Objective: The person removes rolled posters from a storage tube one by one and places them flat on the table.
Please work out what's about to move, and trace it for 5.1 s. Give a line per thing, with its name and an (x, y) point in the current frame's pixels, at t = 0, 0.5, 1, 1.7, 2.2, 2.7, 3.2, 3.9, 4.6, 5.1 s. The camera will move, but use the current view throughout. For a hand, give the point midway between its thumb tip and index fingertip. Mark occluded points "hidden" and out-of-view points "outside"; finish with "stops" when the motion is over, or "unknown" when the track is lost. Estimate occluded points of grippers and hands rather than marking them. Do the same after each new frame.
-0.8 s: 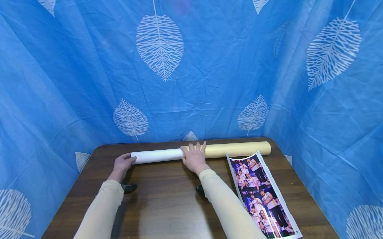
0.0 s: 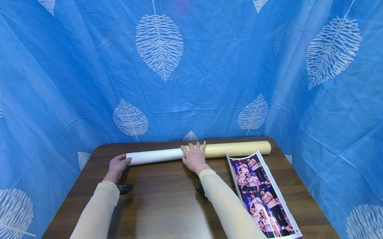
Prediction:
white-backed poster with two group photos: (154, 156) (152, 157) (151, 157) (148, 158) (145, 158) (144, 156) (144, 154) (138, 145) (149, 138) (157, 145)
left hand: (128, 158) (124, 159) (119, 160) (113, 162) (109, 163) (108, 160) (107, 155) (100, 142) (112, 128) (129, 126)

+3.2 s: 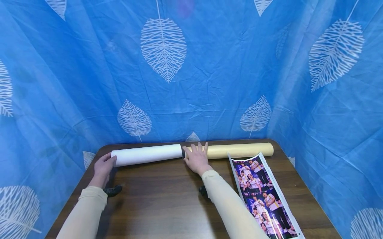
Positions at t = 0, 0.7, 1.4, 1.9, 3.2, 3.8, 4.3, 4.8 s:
white-backed poster with two group photos: (147, 155) (142, 145) (153, 138) (160, 145) (189, 184) (196, 198) stops
left hand: (112, 155) (105, 142) (116, 128) (133, 126) (168, 175) (176, 189) stops
right hand: (184, 153) (186, 150) (175, 142) (179, 144) (210, 172) (215, 187) stops

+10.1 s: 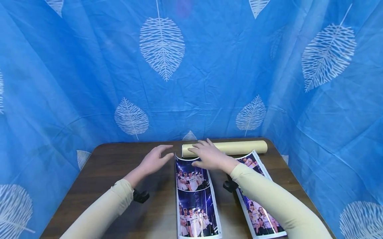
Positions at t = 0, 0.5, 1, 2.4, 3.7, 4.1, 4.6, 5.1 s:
left hand: (174, 151) (172, 146) (174, 147) (184, 149) (185, 149) (184, 149) (181, 149) (180, 149)
right hand: (191, 158) (187, 148) (186, 148) (183, 148) stops

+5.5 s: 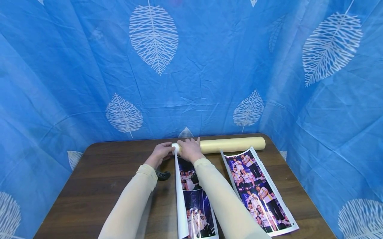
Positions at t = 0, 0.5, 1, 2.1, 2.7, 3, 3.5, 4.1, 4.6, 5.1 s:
rolled white poster: (175, 147) (174, 148) (173, 149) (172, 149) (170, 149) (169, 150) (167, 149) (165, 150) (163, 149) (161, 149)
left hand: (174, 146) (173, 146) (170, 147) (169, 147) (165, 147) (163, 147) (158, 147) (154, 148) (151, 147) (147, 147)

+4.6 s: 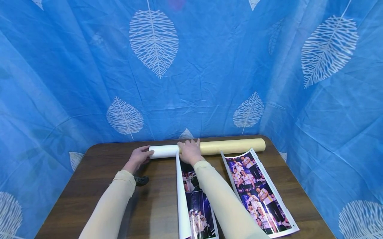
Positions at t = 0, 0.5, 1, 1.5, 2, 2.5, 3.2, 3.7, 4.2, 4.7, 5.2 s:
rolled white poster: (164, 151) (162, 151) (161, 152) (159, 152) (158, 153) (155, 153) (152, 153) (150, 153) (148, 154) (146, 155) (145, 153)

